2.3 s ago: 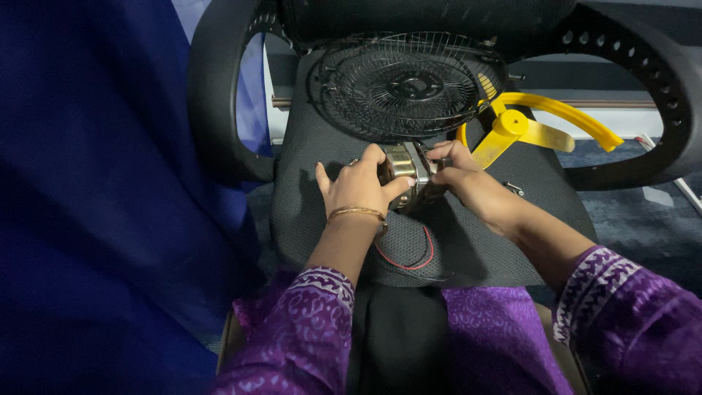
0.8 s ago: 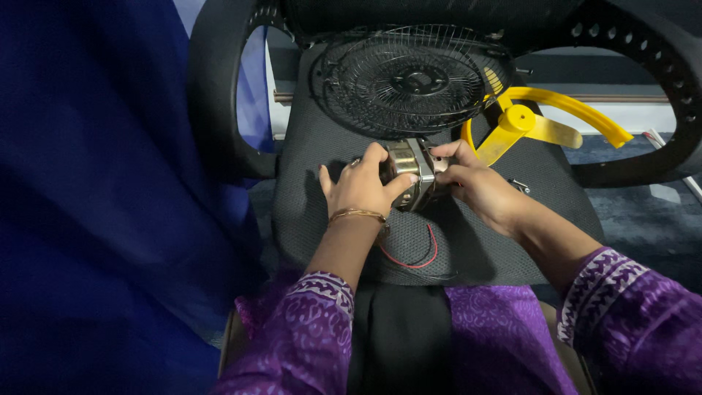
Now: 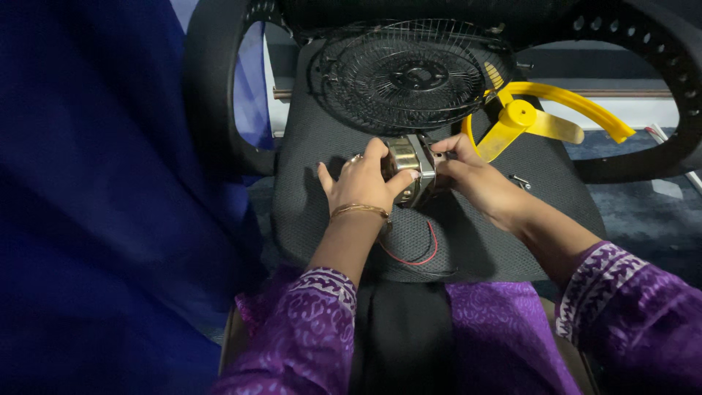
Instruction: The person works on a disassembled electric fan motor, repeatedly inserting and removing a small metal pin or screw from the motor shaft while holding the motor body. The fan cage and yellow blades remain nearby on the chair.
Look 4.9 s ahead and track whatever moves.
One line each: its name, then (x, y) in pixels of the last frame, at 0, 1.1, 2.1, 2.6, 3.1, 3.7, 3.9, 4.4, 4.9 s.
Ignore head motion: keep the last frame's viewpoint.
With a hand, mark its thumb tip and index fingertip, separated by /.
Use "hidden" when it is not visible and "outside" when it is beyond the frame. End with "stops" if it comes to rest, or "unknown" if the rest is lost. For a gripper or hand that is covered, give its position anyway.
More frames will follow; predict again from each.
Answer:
metal fan motor with wires: (415, 170) (414, 170) (416, 172) (422, 158) (411, 178) (418, 185) (419, 185) (418, 182) (418, 179)
left hand: (413, 175)/(390, 160) (413, 175)/(387, 160) (412, 180)/(387, 160) (409, 166)/(397, 147) (395, 182)/(375, 163) (407, 176)/(407, 148) (412, 175)/(407, 146) (407, 178)/(404, 149) (409, 180)/(404, 148)
right hand: (440, 167)/(432, 153) (442, 165)/(433, 152) (438, 166)/(432, 153) (445, 163)/(435, 155) (446, 169)/(441, 156) (450, 172)/(424, 152) (450, 172)/(424, 151) (449, 171)/(426, 151) (475, 166)/(459, 145)

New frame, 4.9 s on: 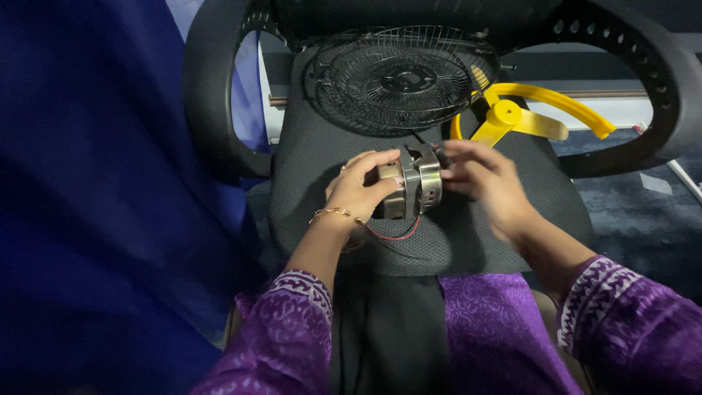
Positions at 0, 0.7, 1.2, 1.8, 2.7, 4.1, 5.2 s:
metal fan motor with wires: (408, 182) (408, 185) (408, 185) (407, 186) (411, 178) (414, 178) (403, 156)
small metal screw: hidden (507, 179) (481, 153) (437, 167) (439, 213) hidden hidden
left hand: (400, 184)/(395, 153) (399, 185)/(393, 157) (399, 186)/(394, 160) (395, 180)/(393, 154) (397, 175)/(399, 150) (403, 170)/(402, 147) (386, 190)/(370, 150)
right hand: (464, 169)/(448, 148) (518, 186)/(517, 184) (487, 151)/(481, 147) (446, 167)/(438, 160) (446, 215)/(440, 216) (435, 154)/(439, 139) (423, 193)/(424, 156)

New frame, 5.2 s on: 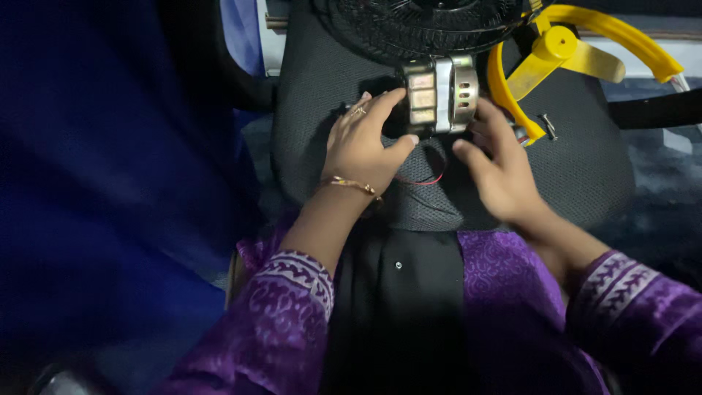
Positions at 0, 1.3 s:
metal fan motor with wires: (441, 97) (443, 82)
left hand: (414, 138)/(401, 85) (420, 167)/(402, 93)
right hand: (459, 146)/(465, 99) (463, 149)/(482, 99)

